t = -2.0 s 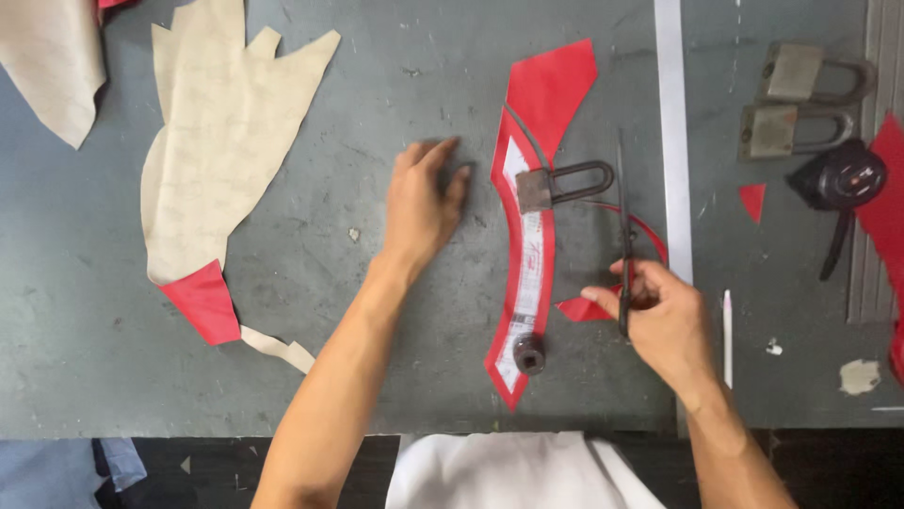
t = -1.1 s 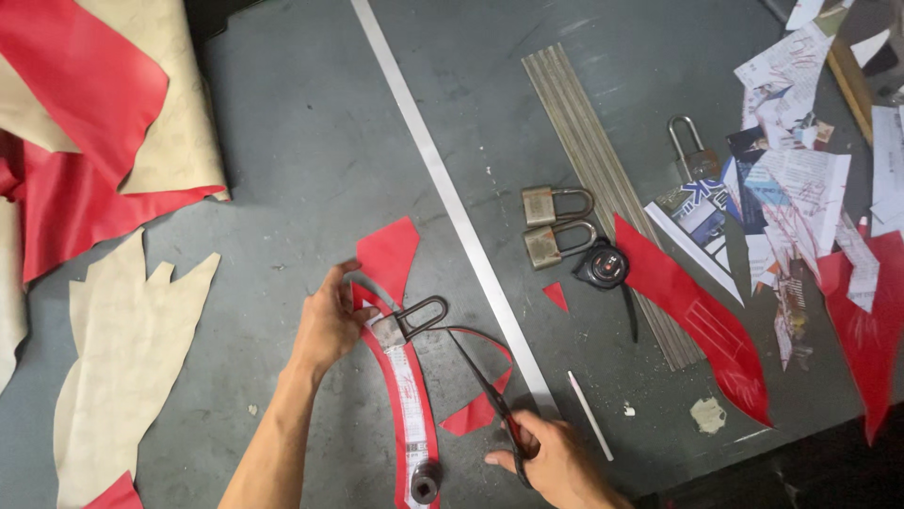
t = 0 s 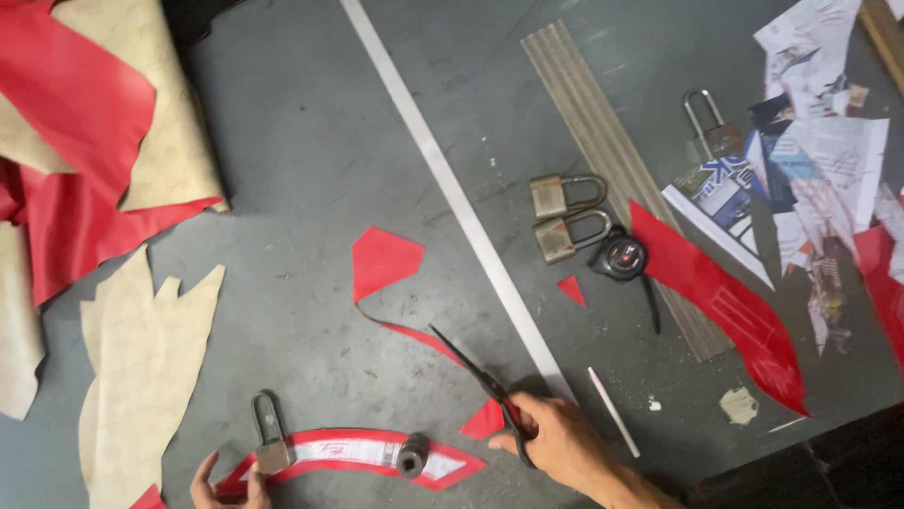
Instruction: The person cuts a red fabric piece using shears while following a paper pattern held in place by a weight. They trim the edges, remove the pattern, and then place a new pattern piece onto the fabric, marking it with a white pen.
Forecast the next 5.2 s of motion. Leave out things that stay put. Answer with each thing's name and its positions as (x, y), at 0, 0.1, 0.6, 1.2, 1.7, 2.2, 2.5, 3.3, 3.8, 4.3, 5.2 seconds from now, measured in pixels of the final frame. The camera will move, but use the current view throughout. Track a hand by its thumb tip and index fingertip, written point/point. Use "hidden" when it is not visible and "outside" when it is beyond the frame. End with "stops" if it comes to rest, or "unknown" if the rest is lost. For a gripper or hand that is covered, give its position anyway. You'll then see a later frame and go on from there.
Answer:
shears with red and black handles: (494, 390) (492, 391) (490, 475) outside outside outside (617, 502) (705, 327) stops
large jagged red fabric piece with beige back: (141, 375) (141, 375) (141, 375) (141, 375) (141, 375) (141, 375) (141, 375) (141, 375) (141, 375) (141, 375) (130, 436)
curved red fabric strip: (353, 436) (357, 434) (399, 434) (419, 430) (429, 428) stops
curved paper pattern strip: (353, 451) (356, 450) (391, 460) (386, 468) (401, 465) stops
dark long-shackle padlock: (273, 443) (275, 452) (294, 499) outside outside (287, 495) (381, 426) (544, 332) stops
round metal socket weight: (412, 457) (416, 449) (439, 443) (448, 445) (448, 445) (448, 445) (448, 445) (448, 445) (448, 445) (448, 445) (533, 417)
red fabric offcut with long thin tail: (384, 260) (384, 260) (384, 260) (384, 260) (384, 260) (384, 260) (384, 260) (441, 251) (337, 428) hidden hidden
small red triangular scrap: (572, 290) (572, 290) (572, 290) (572, 290) (572, 290) (572, 290) (572, 290) (572, 290) (575, 308) (578, 325) (540, 498)
left hand: (256, 464)/(213, 456) (263, 472)/(222, 464) outside outside outside outside/(298, 472) (400, 440)/(387, 401) (456, 310)/(436, 275) (369, 470)/(359, 450) unknown
right hand: (494, 446)/(512, 423) (491, 445)/(509, 421) outside/(491, 496) outside outside outside outside (744, 354)/(726, 328) (628, 279)/(607, 259) (601, 367)/(585, 351) (507, 425)/(513, 406)

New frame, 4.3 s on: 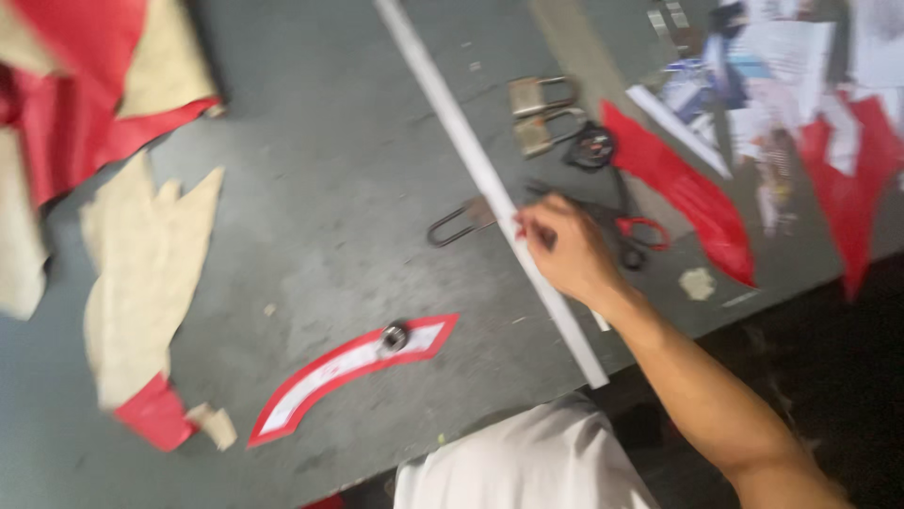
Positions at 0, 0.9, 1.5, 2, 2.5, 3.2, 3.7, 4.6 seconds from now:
large jagged red fabric piece with beige back: (145, 276) (149, 248) (140, 248) (245, 306) (305, 332) (107, 339) (253, 280) (308, 332)
curved red fabric strip: (339, 353) (339, 353) (322, 352) (437, 352) (457, 347) (490, 384) (465, 368) (402, 376)
curved paper pattern strip: (343, 366) (343, 366) (333, 364) (484, 333) (509, 347) (506, 347) (497, 338) (409, 330)
round metal socket weight: (395, 336) (480, 285) (523, 278) stops
small red triangular scrap: (520, 226) (482, 395) stops
right hand: (529, 242)/(516, 229) (447, 299)/(453, 282) (400, 362)/(409, 350) (518, 368)/(526, 348) (538, 364)/(551, 353) (534, 377)/(544, 359) (525, 375)/(533, 355) (448, 363)/(456, 342)

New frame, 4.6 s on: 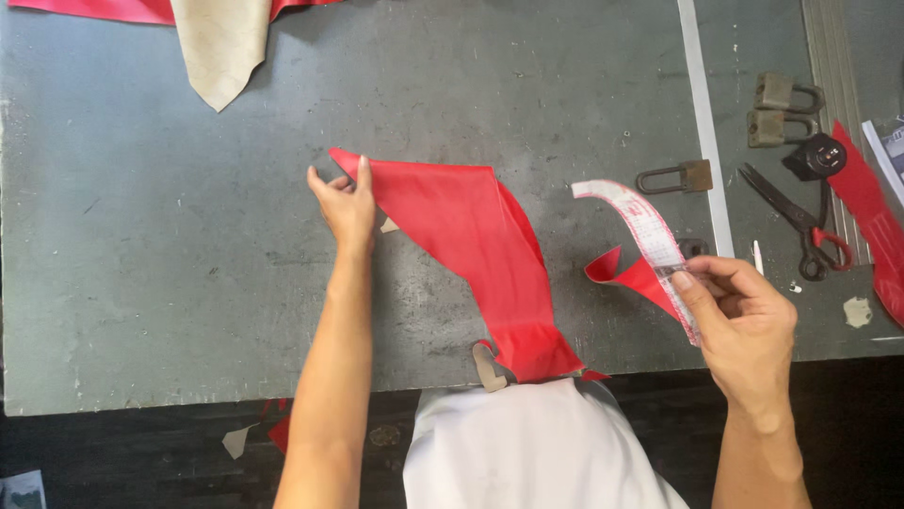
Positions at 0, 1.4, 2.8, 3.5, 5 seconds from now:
large jagged red fabric piece with beige back: (480, 247) (446, 260) (678, 187) stops
curved red fabric strip: (643, 279) (705, 189) outside outside outside
curved paper pattern strip: (654, 240) (718, 151) outside outside (847, 208)
left hand: (368, 162)/(314, 162) (435, 262)/(425, 233) (551, 310)/(532, 301) (650, 272)/(638, 248) (859, 196)/(843, 200)
right hand: (681, 279)/(690, 263) (751, 170)/(757, 158) outside outside (874, 237)/(863, 238)

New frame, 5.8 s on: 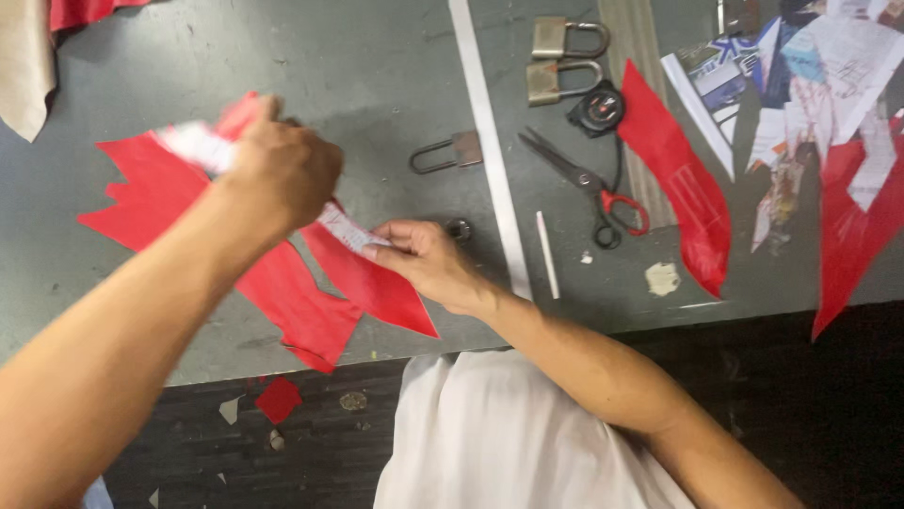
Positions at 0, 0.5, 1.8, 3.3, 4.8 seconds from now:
curved red fabric strip: (353, 269) (328, 173) (328, 173) (328, 173) (307, 198)
curved paper pattern strip: (332, 219) (319, 202) (321, 137) (285, 114) outside
white marking pen: (547, 254) (547, 254) (367, 252) (339, 148) outside
left hand: (328, 196)/(324, 188) (330, 234)/(306, 201) (358, 292)/(318, 215) (367, 280)/(325, 213) (344, 253)/(319, 233)
right hand: (374, 255)/(369, 246) (525, 271)/(538, 240) (347, 263)/(341, 254) (327, 154)/(319, 132) outside

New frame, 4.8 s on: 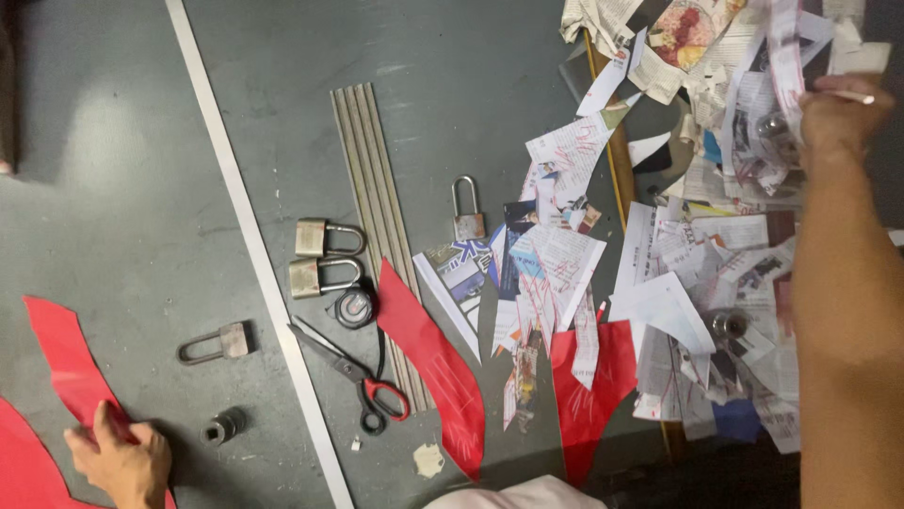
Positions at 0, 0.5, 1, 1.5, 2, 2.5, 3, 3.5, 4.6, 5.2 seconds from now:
large jagged red fabric piece with beige back: (25, 464) (25, 464) (25, 464) (25, 464) (25, 464) outside outside outside stops
curved red fabric strip: (82, 382) (58, 377) (49, 389) (50, 384) (41, 370) (17, 396) stops
curved paper pattern strip: (785, 57) (701, 86) (721, 110) (721, 110) hidden hidden hidden hidden hidden hidden
white marking pen: (847, 96) (775, 113) (776, 114) (776, 115) (638, 132) (497, 221) (304, 342) outside outside outside
tapered newspaper pattern with red writing: (568, 158) (568, 158) (568, 158) (568, 158) (568, 158) (361, 267) (67, 420) outside outside outside
left hand: (132, 428)/(100, 410) (117, 433)/(82, 415) (102, 456)/(69, 433) (101, 454)/(67, 429) (89, 412)/(57, 393) outside outside outside outside outside/(27, 500)
right hand: (796, 89)/(808, 73) (743, 120)/(776, 88) (736, 110)/(744, 97) (733, 119)/(739, 111) (635, 130)/(636, 118) (410, 210)/(398, 194) unknown

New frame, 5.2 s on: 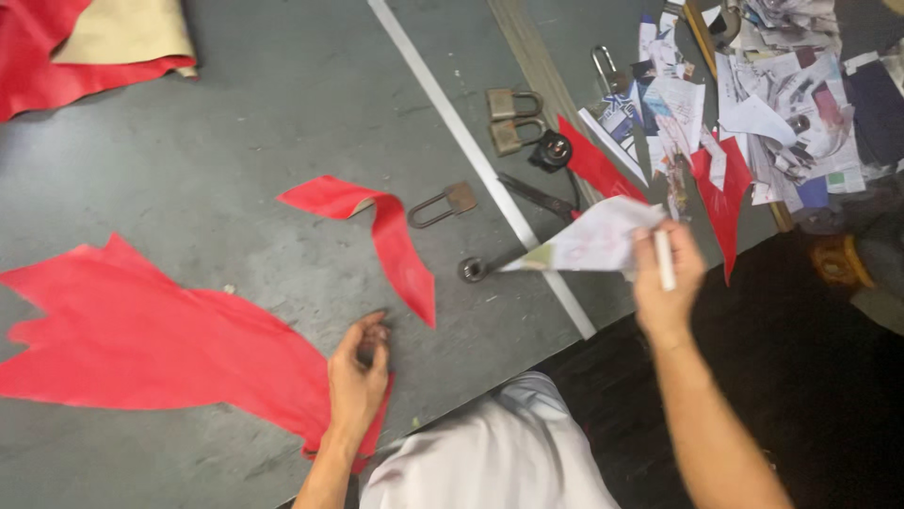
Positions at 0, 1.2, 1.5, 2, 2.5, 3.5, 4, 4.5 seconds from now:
white marking pen: (664, 260) (821, 124) (768, 178) (752, 231) (805, 231) (708, 308) (732, 283) (772, 252)
tapered newspaper pattern with red writing: (600, 238) (757, 131) (716, 184) (622, 238) (595, 256) (576, 288) (599, 265) (687, 232)
wide pointed red fabric piece: (722, 191) (722, 191) (722, 191) (741, 179) (783, 175) (815, 195) stops
left hand: (378, 343)/(377, 319) (532, 273)/(510, 254) (641, 206)/(622, 178) (637, 229)/(631, 210) (605, 256)/(600, 231) (598, 286)/(592, 262) (625, 264)/(618, 245) (694, 232)/(685, 212)
right hand: (638, 237)/(642, 234) (799, 117)/(797, 103) (749, 170)/(744, 157) (729, 232)/(740, 204) (793, 220)/(796, 203) (699, 301)/(689, 276) (719, 273)/(714, 258) (759, 241)/(754, 228)

